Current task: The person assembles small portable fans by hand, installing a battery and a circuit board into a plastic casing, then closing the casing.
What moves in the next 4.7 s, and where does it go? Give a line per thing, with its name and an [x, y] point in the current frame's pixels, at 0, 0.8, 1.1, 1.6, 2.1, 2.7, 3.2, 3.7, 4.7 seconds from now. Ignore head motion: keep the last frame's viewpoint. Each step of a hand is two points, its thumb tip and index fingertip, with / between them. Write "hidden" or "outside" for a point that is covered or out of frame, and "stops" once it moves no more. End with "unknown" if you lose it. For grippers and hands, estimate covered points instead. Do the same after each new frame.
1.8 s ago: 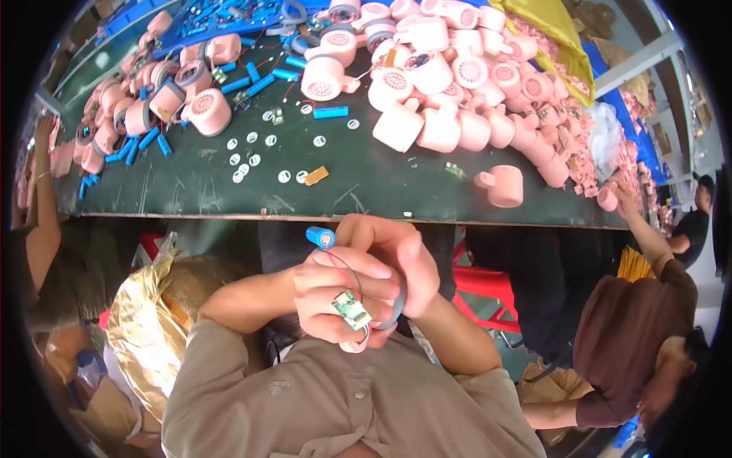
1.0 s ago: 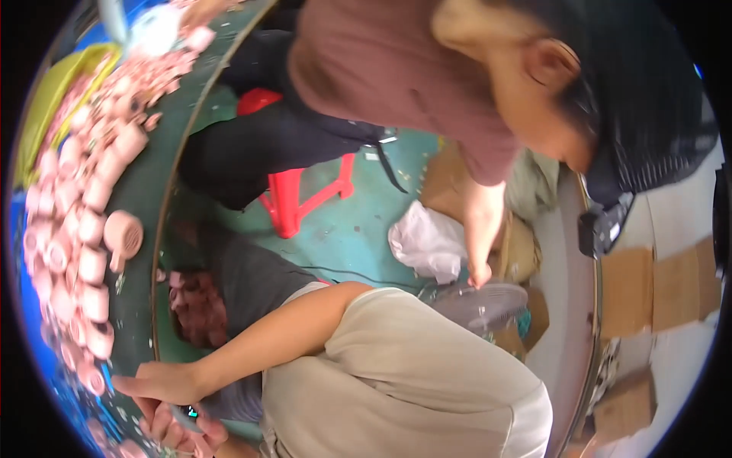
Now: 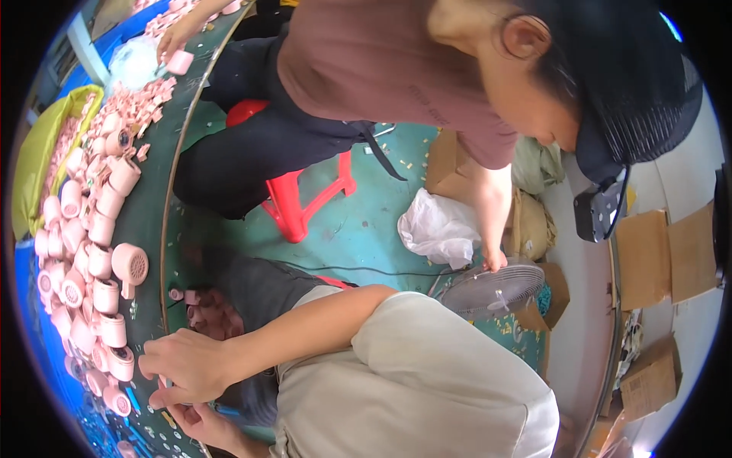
pink fan assembly with grey ring and wired battery: [174, 395] [134, 427] hidden hidden hidden hidden hidden hidden hidden
pink fan casing with wired circuit board: [129, 264] [129, 264] [131, 266] [136, 341] [135, 328] [128, 334] [137, 326] [132, 332] [139, 327]
left hand: [188, 393]/[166, 384] [138, 443]/[124, 429] unknown
right hand: [167, 407]/[166, 379] [141, 365]/[121, 352] [136, 283]/[118, 250] [159, 339]/[130, 343] [164, 373]/[150, 364] [163, 371]/[161, 367] [175, 359]/[169, 350] [171, 375]/[171, 372] [181, 368]/[165, 353]

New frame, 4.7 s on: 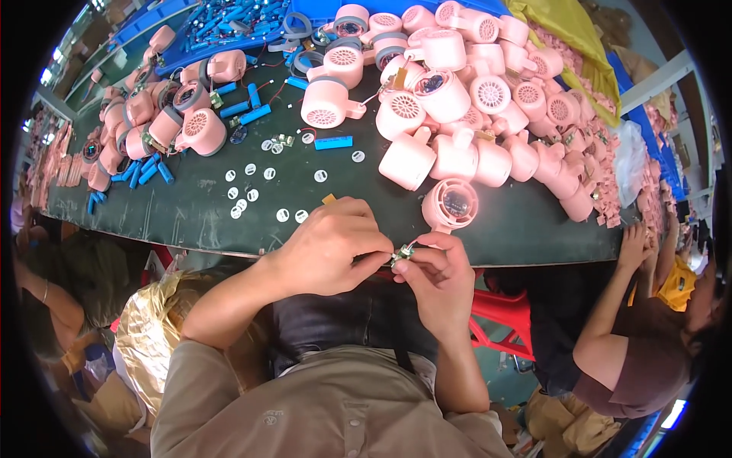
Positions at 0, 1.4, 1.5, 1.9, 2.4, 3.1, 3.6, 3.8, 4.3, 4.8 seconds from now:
pink fan casing with wired circuit board: [451, 205] [404, 202] [406, 202] [405, 199] [354, 202] [366, 187] [356, 150] [353, 156] stops
grey plastic ring: hidden hidden hidden hidden hidden [484, 170] [439, 159] [368, 168] [358, 176] [361, 173]
left hand: [382, 254]/[384, 251] [363, 284]/[363, 273] [364, 283]/[364, 271] [358, 276]/[359, 265] [289, 223]/[310, 166] [362, 216]/[375, 165] [360, 169]/[381, 127] [322, 124]/[380, 129] [317, 129]/[384, 133] [317, 129]/[382, 134]
right hand: [401, 261]/[419, 239] [380, 285]/[390, 262] [379, 284]/[391, 263] [372, 279]/[381, 257] [314, 67]/[327, 58] [537, 184]/[503, 123] [408, 198]/[447, 118] [369, 200]/[368, 143] [364, 196]/[351, 150] [362, 198]/[361, 143]

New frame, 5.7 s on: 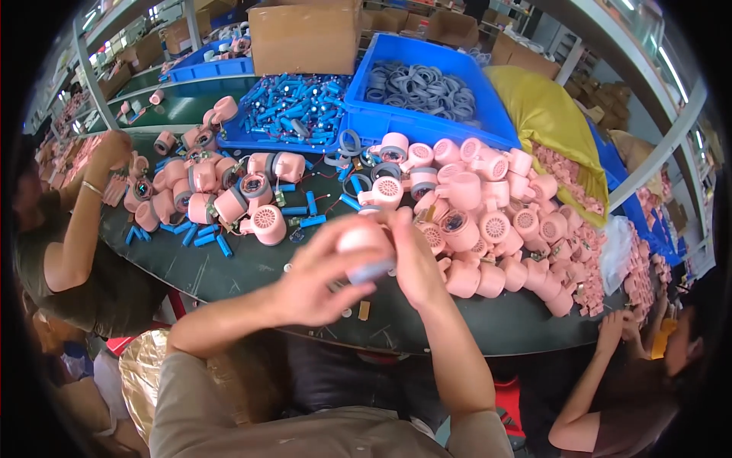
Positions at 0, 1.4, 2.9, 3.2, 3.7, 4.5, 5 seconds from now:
pink fan casing with wired circuit board: [364, 250] [426, 324] [436, 309] [437, 308] [435, 307] [412, 309] [385, 323]
grey plastic ring: [372, 270] [433, 328] [438, 307] [438, 305] [436, 304] [417, 308] [393, 320]
grey plastic ring: [349, 142] [349, 142] [349, 142] [349, 142] [349, 142] [349, 142] [349, 162]
blue cylindrical battery with wire: hidden hidden hidden hidden hidden [348, 326] [306, 310]
left hand: [370, 286]/[385, 255] [341, 269]/[343, 262] [388, 340]/[395, 338] [400, 347]/[406, 346] [403, 354]/[405, 351] [357, 347]/[356, 338] [324, 319]/[330, 308]
right hand: [398, 209]/[365, 223] [431, 347]/[414, 327] [423, 361]/[437, 352] [424, 361]/[433, 351] [415, 360]/[418, 348] [387, 362]/[388, 351] [342, 147]/[353, 147]

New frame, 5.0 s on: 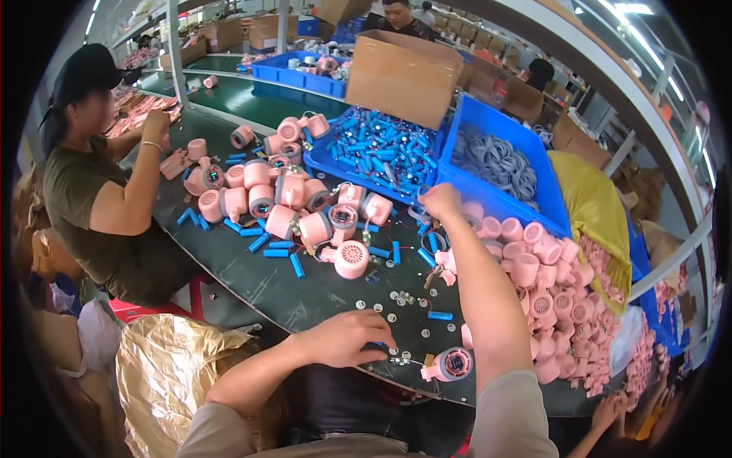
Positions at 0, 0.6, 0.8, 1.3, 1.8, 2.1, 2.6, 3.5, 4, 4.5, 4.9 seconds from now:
pink fan casing with wired circuit board: [453, 365] [453, 365] [453, 365] [465, 367] [455, 359] [466, 368] [478, 386] hidden hidden hidden hidden
pink fan casing with wired circuit board: [458, 255] [458, 255] [458, 255] [458, 255] [458, 255] [458, 255] [458, 255] [458, 253] [464, 309] [458, 378] [459, 384]
grey plastic ring: [456, 363] [456, 363] [456, 363] [462, 364] [448, 356] [461, 366] [475, 383] hidden hidden hidden hidden
grey plastic ring: [421, 213] [433, 297] [451, 345] [493, 372] [512, 386] [518, 399] [493, 408] [498, 393] [500, 384] [467, 393] [467, 400]
left hand: [385, 355]/[392, 346] [422, 307]/[429, 281] [458, 329]/[468, 328] [480, 372]/[488, 336] [449, 388]/[464, 335] [474, 403]/[463, 330] [460, 414]/[473, 356] [440, 255]/[451, 222] [456, 281]/[465, 275] [446, 355]/[466, 348] [448, 363]/[468, 354]
right hand: [418, 198]/[426, 200] [452, 278]/[442, 283] [473, 353]/[497, 324] [476, 384]/[512, 354] [530, 389]/[525, 361] [534, 409]/[530, 371] [471, 412]/[505, 401] [481, 403]/[507, 380] [478, 396]/[513, 367] [453, 398]/[482, 386] [450, 403]/[478, 396]

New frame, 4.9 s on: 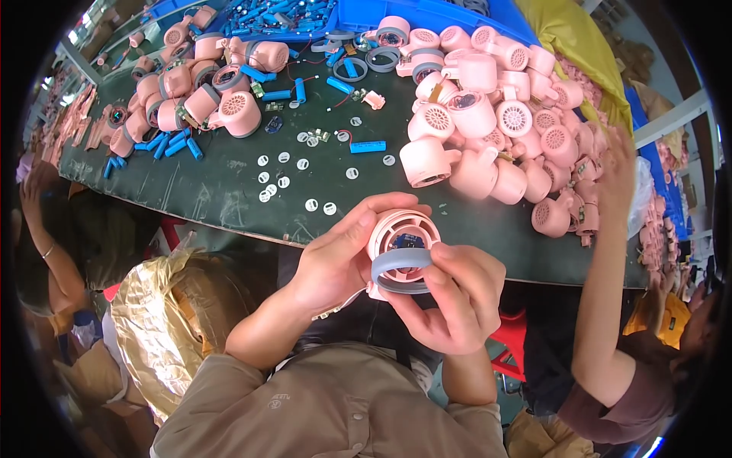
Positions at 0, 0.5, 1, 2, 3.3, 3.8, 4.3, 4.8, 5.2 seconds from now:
pink fan casing with wired circuit board: [403, 244] [393, 257] [401, 302] [303, 131] stops
pink fan casing with wired circuit board: [424, 161] [424, 161] [424, 161] [419, 156] [415, 238] [431, 256] [426, 258] [422, 263] [418, 273]
grey plastic ring: [404, 270] [399, 268] [409, 329] [302, 124] stops
grey plastic ring: hidden hidden hidden [411, 59] [502, 260] [430, 281] [429, 280] [425, 282] [422, 291]
left hand: [366, 209]/[411, 195] [382, 279]/[411, 214] [414, 316]/[430, 305] [424, 186]/[420, 132] [415, 273]/[413, 205] [412, 312]/[433, 218] [413, 318]/[431, 220] [413, 318]/[431, 226] [414, 310]/[428, 243]
right hand: [391, 276]/[419, 262] [381, 285]/[417, 247] [480, 305]/[383, 249] [424, 78]/[427, 71] [514, 295]/[522, 224] [436, 292]/[442, 274] [436, 290]/[447, 269] [431, 297]/[439, 272] [423, 325]/[446, 256]

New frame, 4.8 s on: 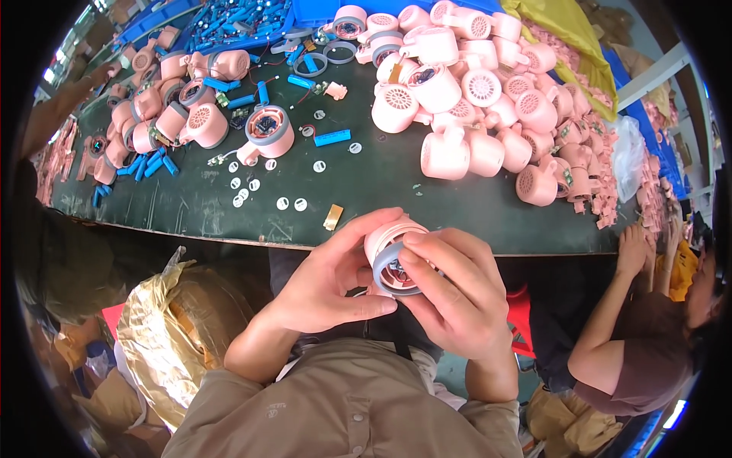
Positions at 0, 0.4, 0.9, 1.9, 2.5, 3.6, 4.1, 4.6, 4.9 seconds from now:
pink fan casing with wired circuit board: [396, 250] [392, 261] [331, 207] [234, 156] stops
pink fan casing with wired circuit board: [445, 155] [445, 155] [445, 155] [445, 155] [333, 179] [330, 201] [376, 229] [386, 245] [388, 254]
grey plastic ring: [399, 269] [398, 279] [335, 210] [229, 149] stops
grey plastic ring: [310, 64] [310, 64] [310, 64] [310, 64] [381, 87] [465, 224] [477, 242] [428, 255] [407, 273]
left hand: [393, 308]/[400, 210] [392, 300]/[396, 228] [323, 224]/[322, 172] [249, 170]/[237, 147] [350, 202]/[327, 149] [272, 181]/[328, 165] [369, 261]/[359, 192] [372, 270]/[375, 212] [374, 288]/[384, 207]
right hand: [409, 284]/[408, 257] [400, 316]/[414, 240] [349, 147]/[358, 157] [332, 90]/[337, 83] [408, 76]/[395, 73] [460, 226]/[460, 176] [513, 221]/[462, 193] [403, 285]/[443, 218] [386, 293]/[418, 245]

